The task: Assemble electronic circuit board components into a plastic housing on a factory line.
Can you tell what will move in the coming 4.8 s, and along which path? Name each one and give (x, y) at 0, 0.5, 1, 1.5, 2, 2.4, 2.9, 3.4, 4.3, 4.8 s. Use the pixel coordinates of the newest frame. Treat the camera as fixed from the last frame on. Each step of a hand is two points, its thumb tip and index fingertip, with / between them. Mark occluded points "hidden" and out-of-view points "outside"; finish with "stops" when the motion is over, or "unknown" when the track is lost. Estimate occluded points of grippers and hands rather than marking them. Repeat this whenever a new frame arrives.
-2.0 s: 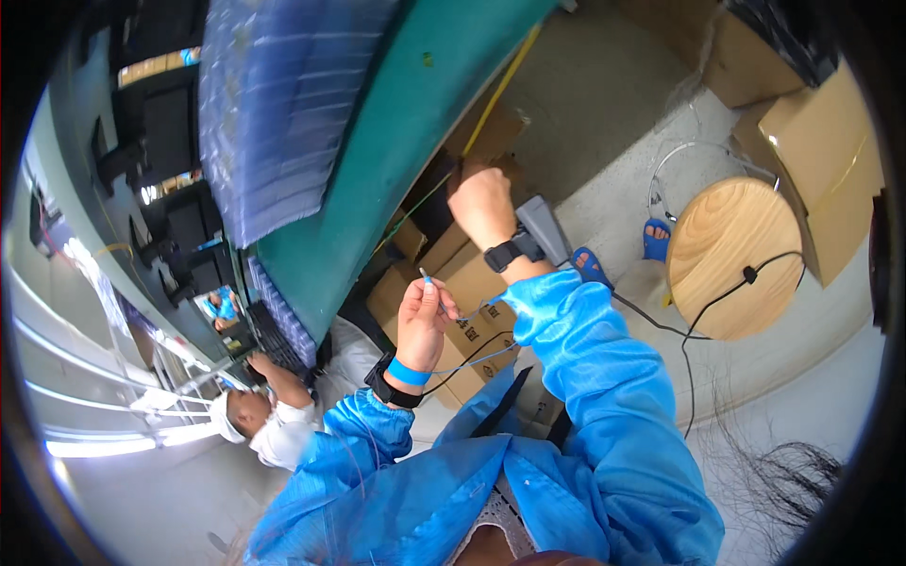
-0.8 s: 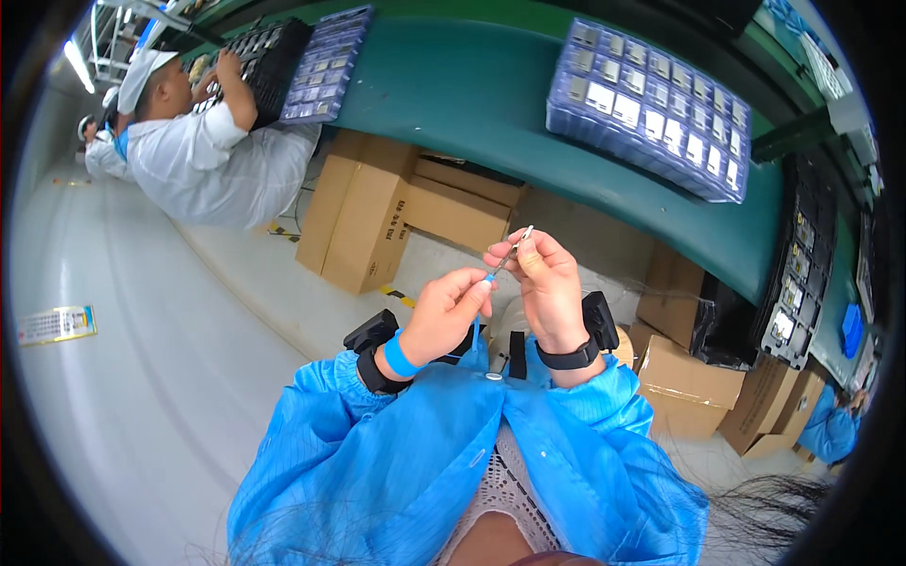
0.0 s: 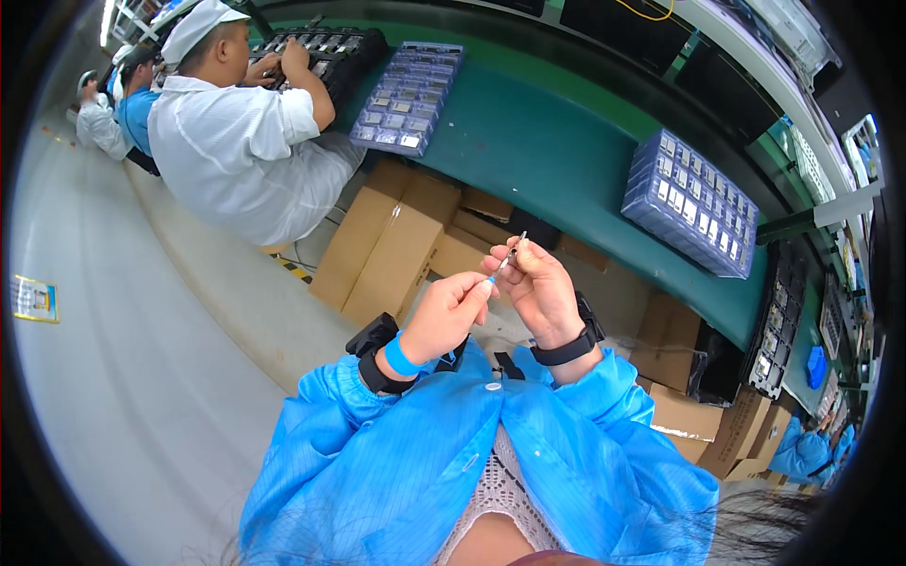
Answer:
metal alligator clip on blue cord: (505, 262) (540, 217) (600, 147) (525, 98) (489, 20) outside outside outside hidden hidden
left hand: (488, 285)/(496, 297) (526, 239)/(533, 252) (590, 165)/(595, 179) (581, 120)/(573, 114) outside outside outside outside outside outside
right hand: (523, 244)/(510, 242) (559, 202)/(544, 202) (612, 131)/(597, 134) (588, 92)/(572, 68) outside outside outside outside outside outside

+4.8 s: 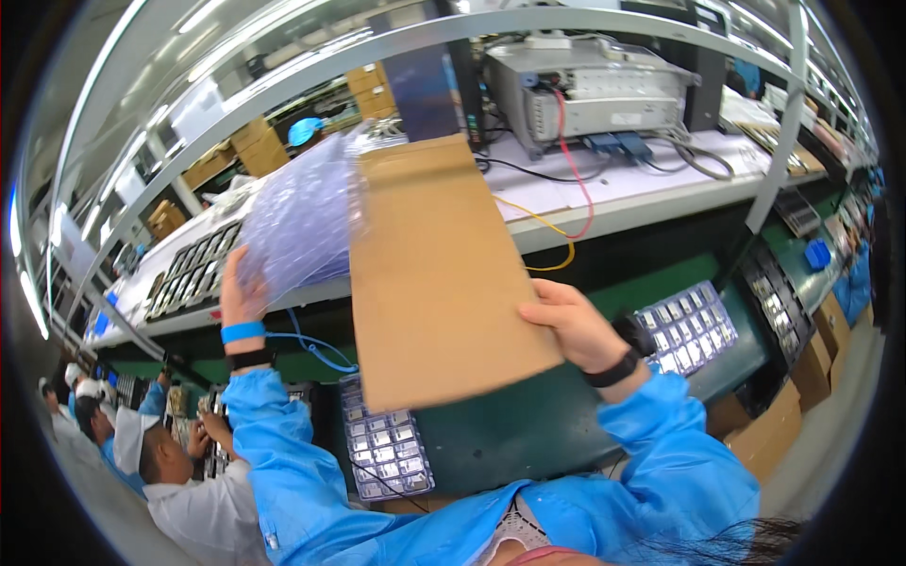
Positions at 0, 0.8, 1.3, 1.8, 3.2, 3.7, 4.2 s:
brown cardboard sheet: (442, 276) (773, 471) (746, 399) hidden hidden hidden hidden
right hand: (525, 307)/(505, 290) (761, 511)/(760, 505) (754, 412)/(752, 414) (694, 398)/(695, 394) (741, 387)/(740, 385) (732, 407)/(730, 411) (764, 400)/(763, 392)

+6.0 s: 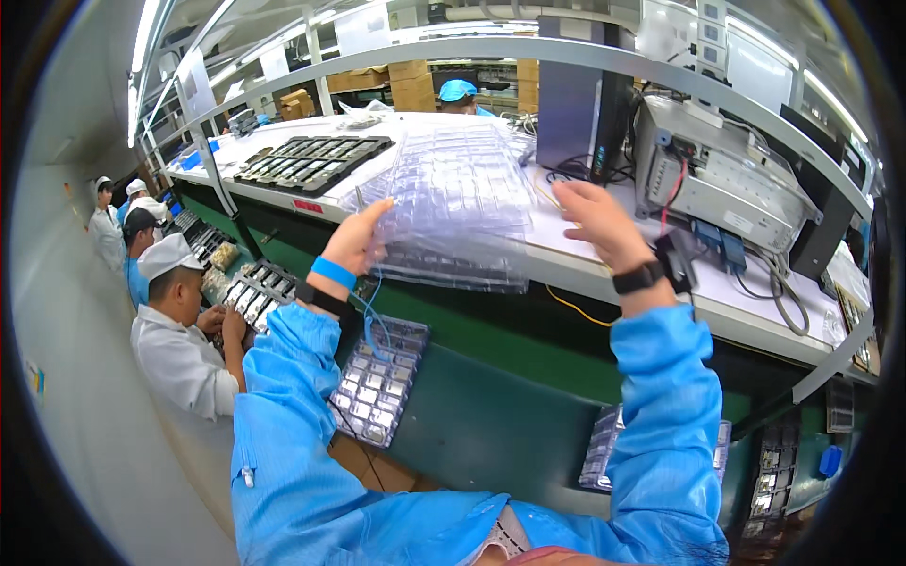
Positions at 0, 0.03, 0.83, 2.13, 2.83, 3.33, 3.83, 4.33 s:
stack of clear plastic trays: (453, 191) (441, 195) (452, 197) (388, 172) (333, 239) (295, 205) (326, 178) (421, 218)
clear plastic tray: hidden hidden hidden hidden (436, 147) (436, 168) (495, 131) (468, 149)
left hand: (381, 202)/(386, 218) (381, 200)/(388, 220) (340, 209)/(361, 220) (326, 145)/(354, 143) (265, 319)/(272, 288) (246, 254)/(258, 240) (282, 208)/(296, 204) (396, 173)/(402, 174)
right hand: (562, 192)/(561, 193) (539, 178)/(542, 191) (510, 183)/(513, 192) (454, 130)/(458, 118) (407, 273)/(412, 251) (493, 167)/(495, 166) (553, 145)/(550, 150) (542, 148)/(540, 154)

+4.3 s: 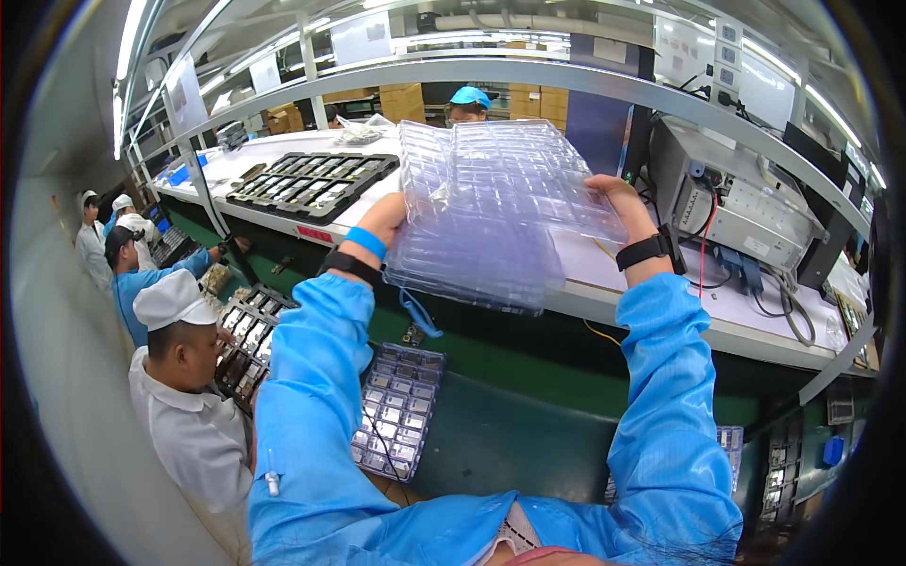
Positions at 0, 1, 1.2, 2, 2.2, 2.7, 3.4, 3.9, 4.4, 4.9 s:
stack of clear plastic trays: (467, 255) (468, 211) (489, 218) stops
clear plastic tray: (517, 177) (605, 211) (592, 287) (657, 538) outside hidden hidden hidden hidden (720, 556)
crumpled tape scrap: hidden hidden hidden (609, 557) outside outside outside outside outside (741, 550)
left hand: (425, 198)/(430, 198) (447, 201)/(418, 187) (404, 189)/(379, 184) (586, 552)/(577, 549) outside outside outside outside outside outside
right hand: (587, 176)/(585, 182) (682, 183)/(663, 174) (708, 296)/(695, 251) outside/(614, 549) outside outside outside unknown

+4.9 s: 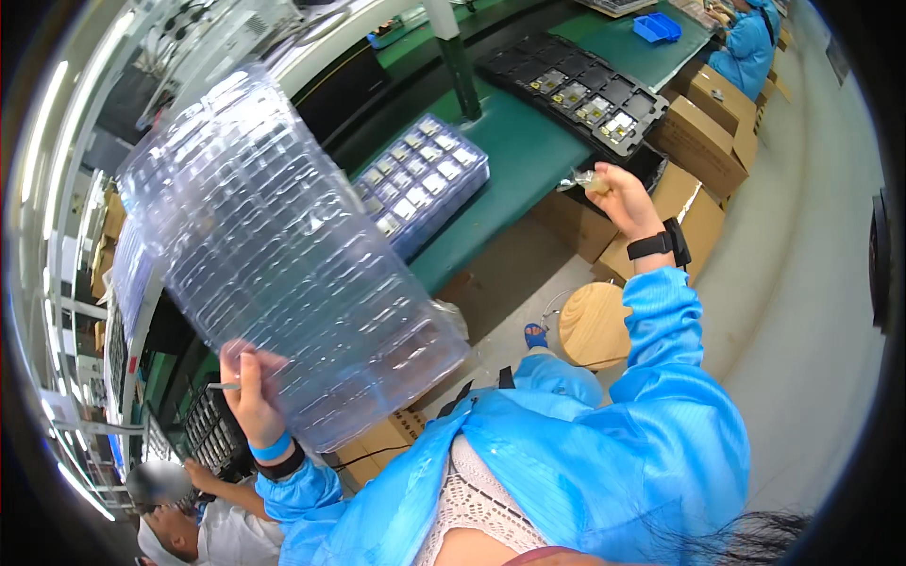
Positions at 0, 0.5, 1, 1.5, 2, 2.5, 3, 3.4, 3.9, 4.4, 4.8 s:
metal alligator clip on blue cord: (224, 386) (259, 304) (273, 271) (286, 269) (254, 344) hidden hidden hidden hidden hidden hidden
stack of clear plastic trays: (131, 263) (131, 263) (131, 263) (131, 263) (131, 263) (131, 263) (131, 263) (131, 263) (109, 261) (129, 284) (126, 280)
clear plastic tray: (290, 262) (319, 202) (323, 193) (335, 167) (235, 238) (202, 350) (114, 279) (131, 250) hidden hidden hidden
crumpled tape scrap: (585, 181) (621, 197) hidden hidden hidden hidden hidden hidden hidden hidden hidden
left hand: (245, 351)/(250, 341) (276, 275)/(277, 270) (295, 248)/(297, 250) (306, 242)/(308, 248) (269, 303)/(264, 300) (231, 427)/(201, 436) (91, 321)/(100, 308) (107, 298)/(127, 305) (104, 290)/(114, 286) (108, 329)/(129, 329) (107, 314)/(123, 311)
right hand: (601, 172)/(597, 167) (625, 195)/(632, 196) (626, 201)/(633, 202) (482, 195)/(472, 179) (428, 136)/(417, 133) (227, 330)/(216, 315) (121, 233)/(123, 232) (141, 217)/(151, 208) (121, 228)/(125, 226) (129, 255)/(135, 253) (130, 237)/(135, 226)

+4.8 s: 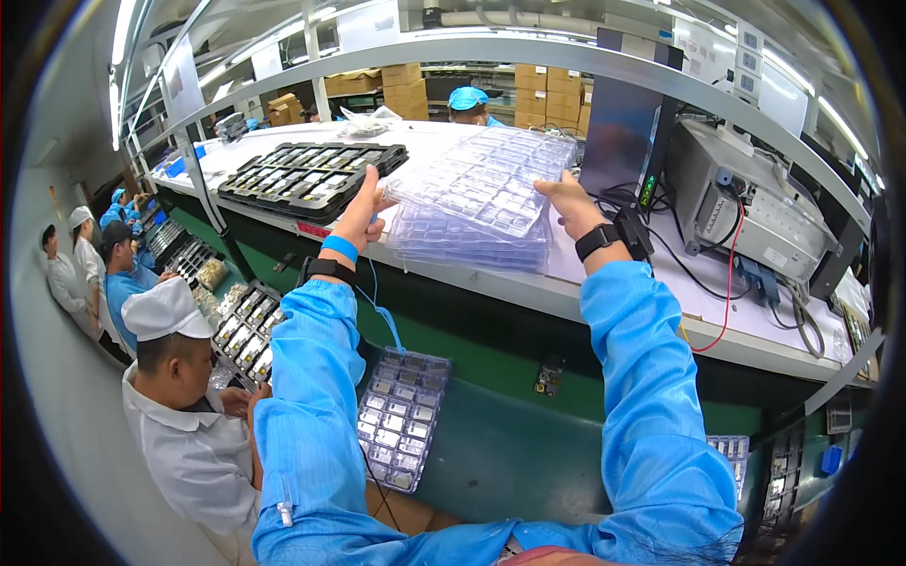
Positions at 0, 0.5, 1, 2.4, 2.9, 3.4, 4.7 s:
metal alligator clip on blue cord: hidden hidden hidden (483, 461) (553, 521) (597, 564) (573, 545)
small circuit board: (549, 375) (549, 375) hidden (562, 438) (576, 473) stops
left hand: (379, 170)/(400, 199) (387, 198)/(395, 225) (385, 172)/(401, 194) (489, 474)/(497, 469) (550, 526)/(552, 537) (592, 564)/outside (566, 532)/(570, 534)
right hand: (536, 179)/(542, 173) (532, 178)/(533, 169) (542, 194)/(525, 197) (556, 450)/(567, 448) (574, 510)/(571, 506) outside/(592, 563) (573, 549)/(569, 545)

